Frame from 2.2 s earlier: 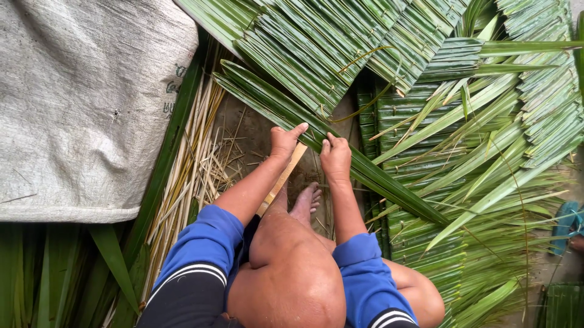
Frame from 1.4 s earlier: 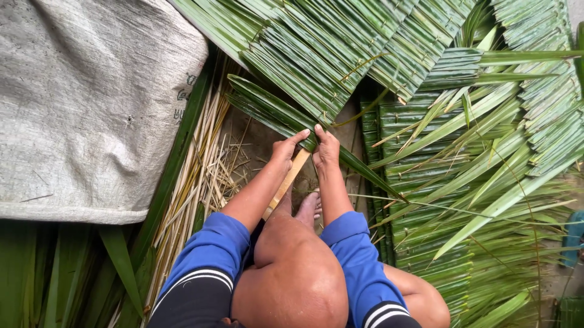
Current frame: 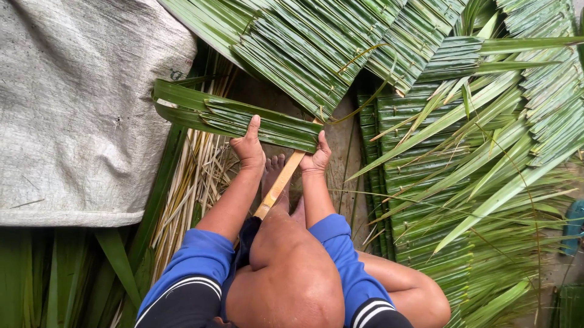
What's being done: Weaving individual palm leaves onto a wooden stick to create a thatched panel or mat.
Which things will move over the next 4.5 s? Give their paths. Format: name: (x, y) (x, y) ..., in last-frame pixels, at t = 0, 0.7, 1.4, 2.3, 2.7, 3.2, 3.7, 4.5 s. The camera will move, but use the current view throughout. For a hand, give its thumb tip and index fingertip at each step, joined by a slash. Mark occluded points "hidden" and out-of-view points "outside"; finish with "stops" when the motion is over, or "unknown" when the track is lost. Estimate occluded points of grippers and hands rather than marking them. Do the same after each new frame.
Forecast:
bunch of green palm leaves: (251, 119) (248, 121) (248, 121) (259, 100) (262, 97) (264, 96) (261, 92) (264, 90)
thin green binding strip: (372, 98) (372, 98) (372, 98) (372, 98) (372, 98) (372, 98) (356, 113) (357, 107)
left hand: (258, 123)/(245, 121) (257, 124)/(247, 124) (254, 114)/(247, 120) (296, 113)/(289, 121) (302, 111)/(290, 117) (307, 107)/(293, 110) stops
right hand: (322, 134)/(317, 125) (325, 140)/(324, 134) (318, 131)/(319, 128) (320, 128)/(315, 128) (324, 124)/(318, 125) (322, 122)/(316, 125) (344, 80)/(350, 71) (331, 109)/(332, 109)

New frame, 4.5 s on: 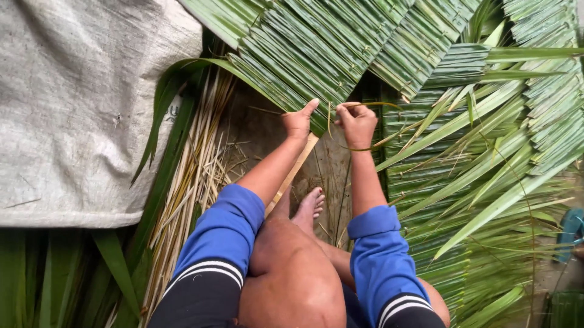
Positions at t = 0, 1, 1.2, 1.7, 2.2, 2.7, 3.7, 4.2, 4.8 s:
bunch of green palm leaves: (272, 87) (274, 86) (274, 84) (271, 83) (268, 83) (270, 76) (272, 80) (268, 76) (273, 79)
thin green binding strip: (370, 105) (323, 116) (322, 119) (325, 117) (304, 117) (318, 105) (322, 107) (332, 119) (325, 129)
left hand: (318, 104)/(303, 107) (319, 105)/(303, 106) (320, 105)/(304, 105) (318, 100)/(302, 102) (318, 88)/(308, 99) (317, 86)/(310, 95) (318, 90)/(311, 100) (318, 92)/(307, 95) (318, 98)/(302, 103)
right hand: (339, 108)/(340, 108) (329, 107)/(329, 109) (327, 108)/(328, 109) (330, 106)/(338, 98) (328, 108)/(330, 100) (337, 140)/(337, 131) (320, 118)/(320, 121) (322, 112)/(327, 108) (334, 145)/(331, 148)

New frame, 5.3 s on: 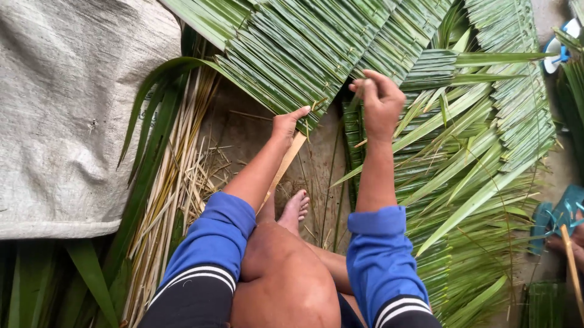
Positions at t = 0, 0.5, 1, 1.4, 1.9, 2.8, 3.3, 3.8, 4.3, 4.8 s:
bunch of green palm leaves: (258, 86) (260, 87) (260, 80) (267, 75) (270, 76) (270, 77) (267, 75) (271, 81) stops
thin green binding strip: (338, 98) (337, 91) (336, 97) (355, 88) (364, 104) (339, 79) (313, 78) (350, 102) stops
pair of long green palm leaves: hidden hidden hidden hidden hidden hidden hidden hidden (182, 89) (172, 114)
left hand: (312, 111)/(300, 112) (315, 112)/(305, 112) (316, 103)/(307, 102) (321, 98)/(312, 101) (321, 102)/(311, 105) (322, 103)/(311, 110) (324, 98)/(313, 104) (217, 26)/(224, 19) (185, 130)/(174, 112) (166, 158)/(159, 145)
right hand: (370, 80)/(366, 71) (327, 75)/(326, 74) (333, 106)/(334, 100) (315, 109)/(317, 108) (314, 122)/(324, 112) (321, 124)/(312, 131) (308, 131)/(299, 139) (320, 140)/(311, 138) (308, 156)/(316, 144) (308, 175)/(305, 171)

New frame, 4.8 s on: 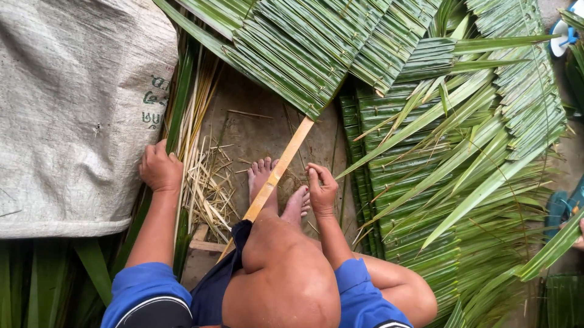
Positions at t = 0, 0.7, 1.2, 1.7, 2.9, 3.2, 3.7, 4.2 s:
pair of long green palm leaves: (178, 114) (180, 129) (247, 182) (283, 157) (295, 161) (294, 166) (294, 144) (294, 148)
left hand: (172, 157)/(166, 145) (175, 174)/(171, 164) (208, 227)/(209, 216) (233, 214)/(238, 181) (282, 150)/(261, 138) (276, 148)/(264, 139) (293, 148)/(288, 146) (280, 134)/(274, 140)
right hand: (311, 169)/(308, 164) (300, 174)/(296, 170) (263, 202)/(263, 177) (260, 193)/(267, 173) (308, 186)/(309, 174) (324, 153)/(324, 150) (305, 149)/(307, 144) (305, 156)/(309, 144)

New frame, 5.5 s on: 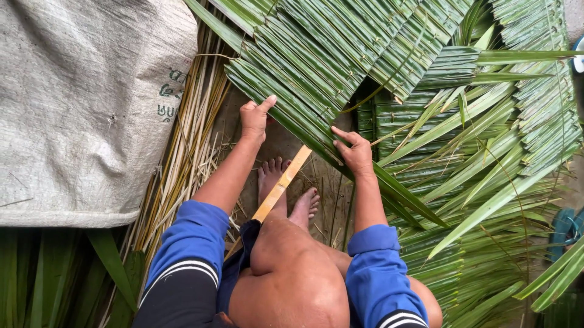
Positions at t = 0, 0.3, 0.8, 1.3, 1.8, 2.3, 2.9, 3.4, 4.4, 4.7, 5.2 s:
pair of long green palm leaves: (297, 118) (298, 119) (299, 117) (293, 112) (290, 108) (285, 105) (277, 103) (264, 92) (250, 122) stops
left hand: (268, 100)/(264, 103) (267, 101)/(263, 104) (277, 100)/(272, 104) (316, 123)/(305, 121) (312, 128)/(303, 127) (312, 126)/(302, 129) (311, 124)/(301, 132) (274, 86)/(265, 97) (255, 111)/(247, 117) (253, 111)/(246, 118) (258, 121)/(249, 123)
right hand: (334, 145)/(334, 130) (336, 143)/(335, 129) (337, 140)/(336, 126) (338, 141)/(337, 126) (323, 143)/(337, 132) (321, 123)/(320, 129) (321, 118)/(323, 118) (322, 117)/(324, 116) (322, 126)/(321, 124) (324, 131)/(317, 129) (320, 115)/(340, 116)

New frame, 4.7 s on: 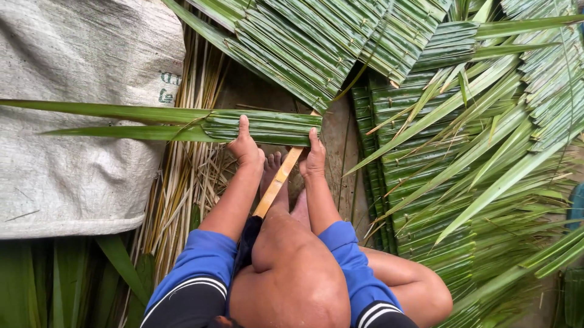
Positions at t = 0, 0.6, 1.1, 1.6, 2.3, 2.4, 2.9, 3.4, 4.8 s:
pair of long green palm leaves: (239, 126) (239, 122) (238, 124) (237, 119) (237, 122) (238, 123) (238, 103) (237, 114) (247, 96)
left hand: (242, 114)/(237, 121) (250, 123)/(241, 125) (247, 120)/(237, 122) (244, 112)/(243, 119) (245, 117)/(238, 122) (246, 122)/(238, 125) (242, 97)/(244, 111) (241, 102)/(239, 114) (292, 101)/(281, 104)
right hand: (315, 130)/(309, 127) (310, 113)/(329, 113) (322, 116)/(331, 130) (322, 131)/(316, 136) (320, 130)/(313, 134) (321, 128)/(315, 132) (321, 125)/(314, 126) (329, 127)/(313, 114) (323, 117)/(327, 113)

